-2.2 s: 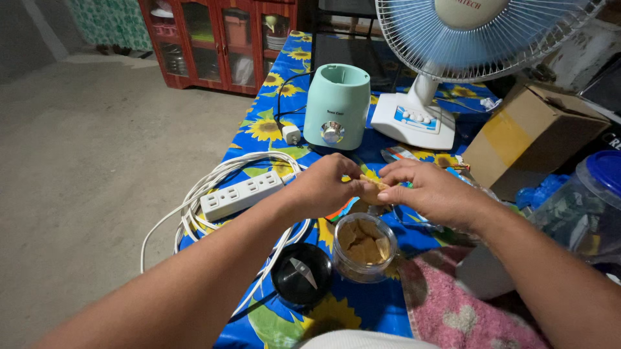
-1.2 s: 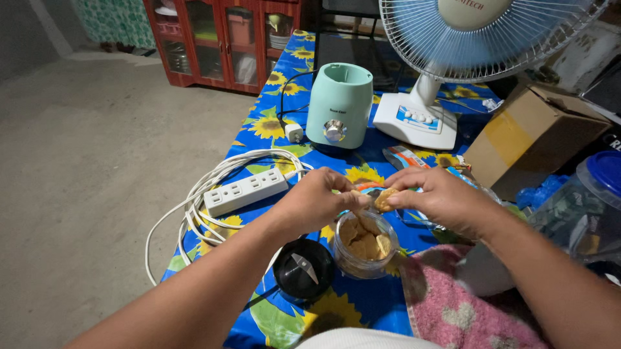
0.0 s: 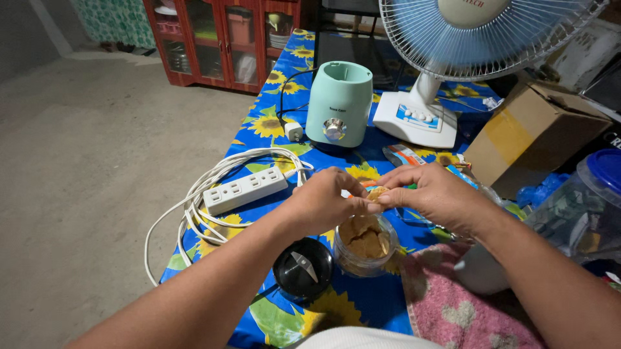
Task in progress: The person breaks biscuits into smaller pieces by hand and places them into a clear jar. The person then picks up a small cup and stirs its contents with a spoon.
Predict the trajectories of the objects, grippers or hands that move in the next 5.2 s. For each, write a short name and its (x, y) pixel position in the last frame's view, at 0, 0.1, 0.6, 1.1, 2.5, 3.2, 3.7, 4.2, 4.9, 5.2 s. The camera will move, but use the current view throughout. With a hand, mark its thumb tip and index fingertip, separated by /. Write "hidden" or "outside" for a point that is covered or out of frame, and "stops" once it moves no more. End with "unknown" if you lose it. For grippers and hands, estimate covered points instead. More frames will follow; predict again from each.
round golden biscuit: (376, 194) (375, 195) (370, 195) (366, 204) (382, 209) (368, 213) (371, 223) (372, 236) (369, 235) (368, 231)
left hand: (380, 211)/(361, 202) (375, 214)/(359, 209) (371, 209)/(358, 199) (366, 212)/(354, 190) (376, 220)/(357, 206) (373, 205)/(363, 197) (362, 218)/(354, 217) (362, 253)/(357, 222) (356, 246)/(351, 231) (358, 225)/(348, 218)
right hand: (380, 200)/(376, 204) (380, 202)/(374, 207) (378, 196)/(367, 194) (375, 203)/(363, 204) (394, 209)/(388, 208) (375, 215)/(365, 212) (382, 232)/(383, 229) (384, 246)/(381, 234) (380, 248)/(376, 231) (384, 223)/(382, 221)

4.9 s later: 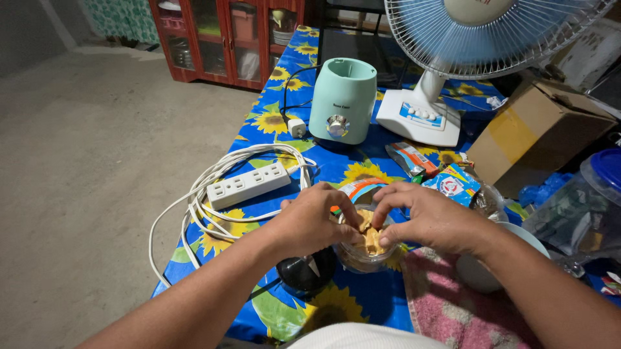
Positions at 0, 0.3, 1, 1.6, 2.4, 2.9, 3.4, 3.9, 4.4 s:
orange and blue biscuit wrapper: (362, 189) (362, 189) (362, 189) (373, 179) (361, 178) (363, 181) stops
left hand: (357, 243)/(352, 228) (359, 222)/(349, 215) (363, 209)/(363, 201) (362, 191)/(346, 181) (349, 181)/(347, 185) (344, 187)/(346, 188) (352, 186)/(345, 185) (330, 182)/(333, 186) (344, 183)/(345, 183)
right hand: (381, 245)/(377, 228) (385, 220)/(383, 218) (398, 195)/(392, 188) (395, 196)/(380, 184) (371, 205)/(371, 188) (374, 206)/(374, 196) (370, 207)/(377, 197) (380, 175)/(383, 174) (382, 188)/(382, 183)

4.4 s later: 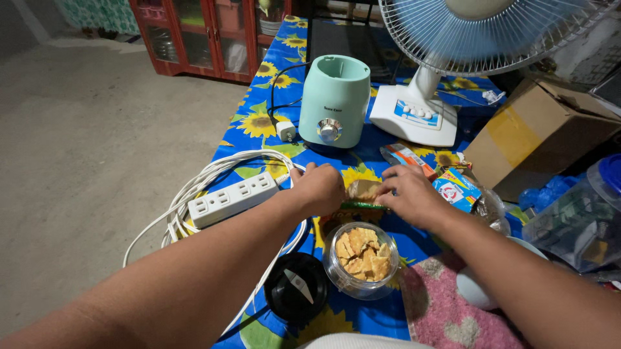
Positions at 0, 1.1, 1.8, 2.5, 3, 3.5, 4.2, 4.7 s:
round golden biscuit: (365, 192) (365, 192) (365, 192) (371, 209) (378, 196) (382, 206) hidden hidden
orange and blue biscuit wrapper: (362, 198) (368, 200) (366, 199) (365, 198) (360, 198) (369, 226) stops
left hand: (338, 197)/(339, 196) (345, 207)/(344, 202) (352, 212)/(335, 195) (352, 215)/(336, 194) (351, 195)/(344, 193) (372, 191)/(357, 183) (365, 207)/(358, 204) (365, 229)/(357, 224)
right hand: (380, 201)/(379, 194) (374, 222)/(386, 203) (377, 225)/(387, 207) (373, 215)/(382, 208) (385, 185)/(385, 182) (391, 169)/(387, 173) (379, 194)/(370, 192) (375, 214)/(364, 210)

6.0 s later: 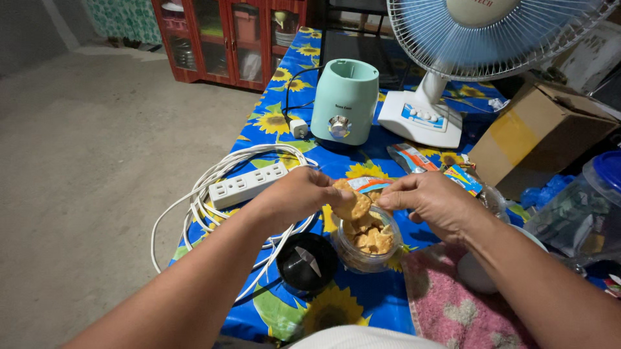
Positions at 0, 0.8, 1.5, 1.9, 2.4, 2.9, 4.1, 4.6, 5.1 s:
left hand: (347, 196)/(340, 201) (345, 194)/(335, 196) (362, 198)/(353, 195) (361, 192)/(353, 196) (353, 193)/(347, 203) (368, 205)/(356, 206) (360, 210)/(347, 215) (350, 212)/(339, 215) (353, 209)/(344, 211)
right hand: (384, 199)/(382, 200) (381, 222)/(382, 218) (376, 204)/(369, 200) (383, 201)/(377, 200) (378, 229)/(380, 224) (377, 194)/(368, 191) (374, 191)/(368, 192) (387, 203)/(385, 202) (391, 233)/(384, 231)

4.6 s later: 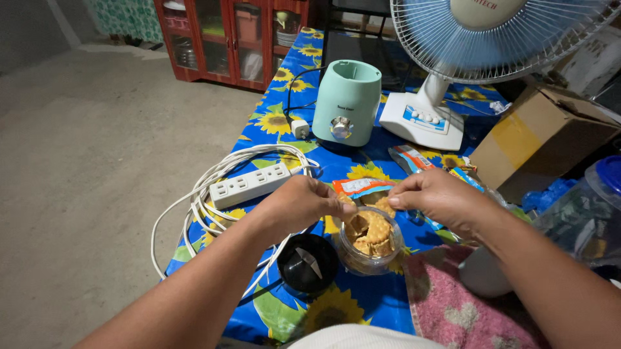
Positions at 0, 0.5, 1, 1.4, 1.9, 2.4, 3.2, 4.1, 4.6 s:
round golden biscuit: (365, 207) (348, 205) (353, 200) (366, 191) (380, 200) (375, 226) (374, 225) (374, 225) (379, 210)
left hand: (352, 212)/(341, 215) (355, 209)/(346, 211) (359, 209)/(348, 209) (371, 199)/(359, 204) (353, 212)/(345, 215) (348, 211)/(346, 212) (360, 242)/(354, 223) (364, 246)/(362, 220) (373, 225)/(362, 213)
right hand: (389, 203)/(387, 203) (393, 234)/(387, 231) (379, 228)/(380, 221) (374, 210)/(372, 208) (391, 204)/(386, 204) (375, 214)/(385, 217) (379, 236)/(389, 223) (383, 237)/(387, 221) (391, 209)/(388, 206)

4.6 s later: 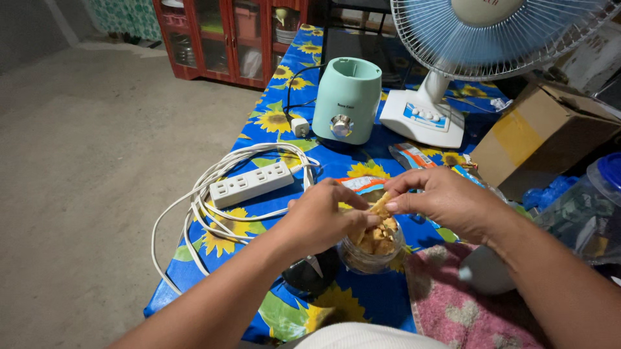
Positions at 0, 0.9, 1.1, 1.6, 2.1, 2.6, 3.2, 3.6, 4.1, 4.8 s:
round golden biscuit: (378, 208) (378, 205) (375, 211) (370, 219) (370, 221) (369, 224) (371, 210) (373, 213) (377, 222) (377, 222)
orange and blue biscuit wrapper: (364, 185) (364, 185) (364, 185) (364, 185) (364, 185) (364, 185) (364, 185) (364, 185) (364, 185) (371, 155)
left hand: (373, 223)/(362, 211) (376, 217)/(368, 207) (363, 210)/(352, 204) (363, 214)/(359, 204) (362, 215)/(359, 211) (359, 234)/(361, 214) (360, 214)/(358, 211) (360, 215)/(362, 209) (358, 203)/(357, 196) (362, 196)/(350, 179)
right hand: (391, 207)/(388, 204) (387, 204)/(379, 203) (388, 209)/(389, 209) (385, 228)/(380, 226) (379, 233)/(385, 226) (382, 230)/(380, 221) (381, 214)/(378, 210) (385, 213)/(382, 211) (402, 195)/(398, 188) (394, 193)/(382, 184)

